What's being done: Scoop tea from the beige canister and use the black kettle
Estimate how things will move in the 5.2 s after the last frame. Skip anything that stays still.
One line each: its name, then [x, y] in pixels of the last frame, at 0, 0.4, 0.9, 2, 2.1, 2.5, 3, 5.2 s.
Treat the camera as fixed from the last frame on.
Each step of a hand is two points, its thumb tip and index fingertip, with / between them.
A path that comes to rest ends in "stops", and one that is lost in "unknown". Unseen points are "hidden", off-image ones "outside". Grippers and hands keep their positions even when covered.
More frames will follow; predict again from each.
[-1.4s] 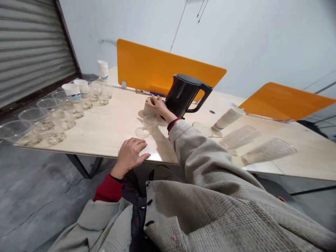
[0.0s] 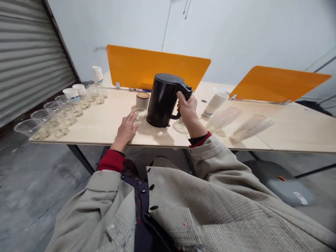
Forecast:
black electric kettle: [163, 100] [165, 103] [167, 107] [175, 119] [174, 120] [172, 120] [169, 118] hidden
clear plastic cup: [139, 114] [139, 115] [137, 121] stops
left hand: [136, 126]/[139, 114] [137, 117]/[141, 118] [136, 121]/[139, 120] [176, 140]/[159, 122] [178, 140]/[163, 124] [175, 134]/[164, 127] [172, 129]/[167, 123] [144, 129]/[138, 120]
right hand: [179, 88]/[176, 90] [179, 93]/[178, 95] [185, 100]/[184, 105] [196, 101]/[204, 106] [194, 98]/[202, 101] [178, 90]/[185, 91] [170, 90]/[176, 90] unknown

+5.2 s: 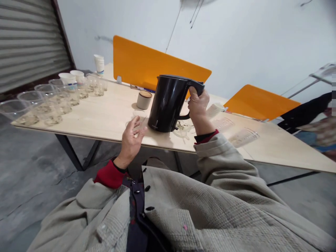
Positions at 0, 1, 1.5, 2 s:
left hand: [147, 128]/[140, 117] [127, 121]/[124, 116] [131, 123]/[132, 113] [133, 126]/[135, 116]

